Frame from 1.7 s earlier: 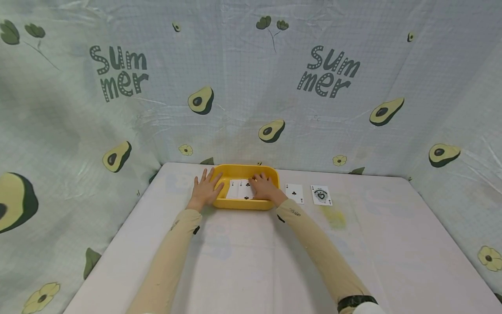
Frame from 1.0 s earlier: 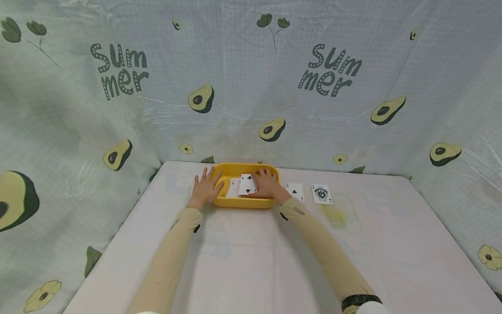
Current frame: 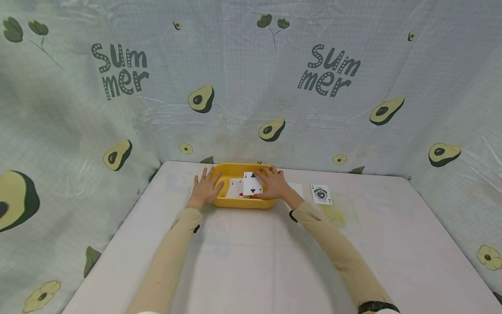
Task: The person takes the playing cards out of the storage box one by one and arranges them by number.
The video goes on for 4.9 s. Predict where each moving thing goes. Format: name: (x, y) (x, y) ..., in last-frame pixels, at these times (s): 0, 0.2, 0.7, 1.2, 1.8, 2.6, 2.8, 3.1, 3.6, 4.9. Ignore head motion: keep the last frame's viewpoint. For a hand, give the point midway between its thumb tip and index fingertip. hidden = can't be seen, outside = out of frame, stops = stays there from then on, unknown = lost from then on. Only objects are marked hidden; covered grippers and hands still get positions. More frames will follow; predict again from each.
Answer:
two of clubs playing card: (253, 183) (254, 184) (259, 184) (268, 188) (278, 197) (289, 217) (293, 218) (296, 217) stops
right hand: (249, 184) (251, 184) (256, 185) (264, 189) (275, 197) (286, 217) (289, 218) (292, 218) stops

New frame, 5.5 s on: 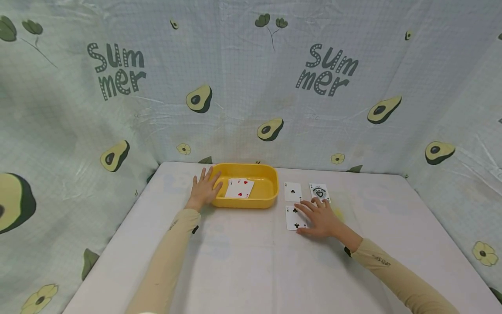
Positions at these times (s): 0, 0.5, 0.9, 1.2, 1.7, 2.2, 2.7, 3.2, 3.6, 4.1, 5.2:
right hand: (292, 217) (288, 212) (280, 205) (273, 199) (259, 194) (249, 190) (239, 187) (238, 186) (237, 189) (239, 191) (241, 191)

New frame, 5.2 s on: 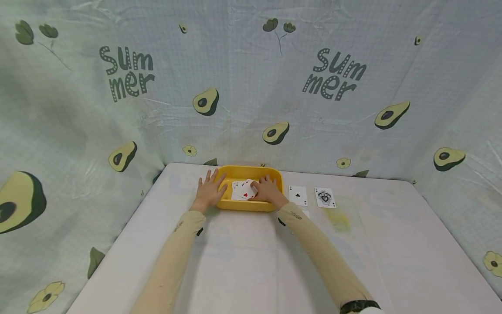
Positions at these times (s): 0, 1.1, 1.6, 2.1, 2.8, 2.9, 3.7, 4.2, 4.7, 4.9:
two of hearts playing card: (249, 190) (252, 192) (252, 189) (255, 186) (263, 188) (265, 188) (291, 195) (308, 211) (321, 222) (327, 226)
right hand: (246, 193) (249, 195) (250, 191) (250, 187) (257, 188) (259, 189) (285, 195) (303, 211) (317, 222) (321, 226)

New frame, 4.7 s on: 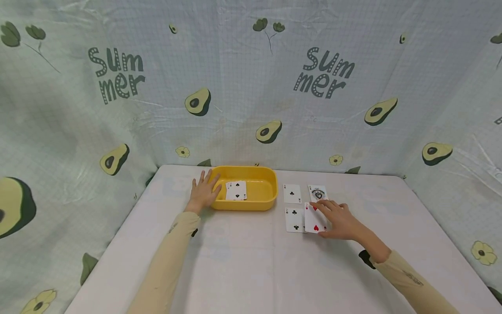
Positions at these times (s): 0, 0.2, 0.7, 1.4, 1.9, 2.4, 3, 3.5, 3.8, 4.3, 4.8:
two of hearts playing card: (315, 219) (321, 222) (331, 225) (324, 222) stops
right hand: (311, 219) (315, 222) (326, 226) (320, 223) (318, 220) (320, 221) (320, 221) (312, 213) (303, 209) (286, 201) (269, 196)

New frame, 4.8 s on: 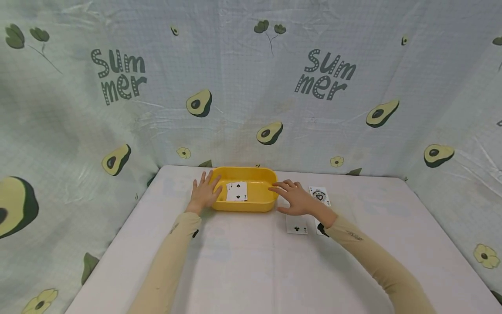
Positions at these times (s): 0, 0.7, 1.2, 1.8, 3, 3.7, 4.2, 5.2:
two of spades playing card: (238, 192) (238, 192) (238, 192) (239, 192) (247, 192) (247, 190) (251, 184) (257, 188)
right hand: (269, 198) (247, 188) (238, 184) (234, 192) (242, 196) (243, 194) (247, 190) (255, 193)

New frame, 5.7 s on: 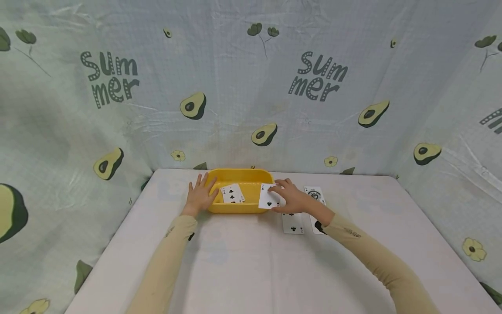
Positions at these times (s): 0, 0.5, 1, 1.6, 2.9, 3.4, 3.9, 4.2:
two of spades playing card: (270, 196) (283, 206) (300, 217) (322, 224) (350, 225) stops
right hand: (266, 201) (278, 209) (296, 219) (319, 227) (347, 225) stops

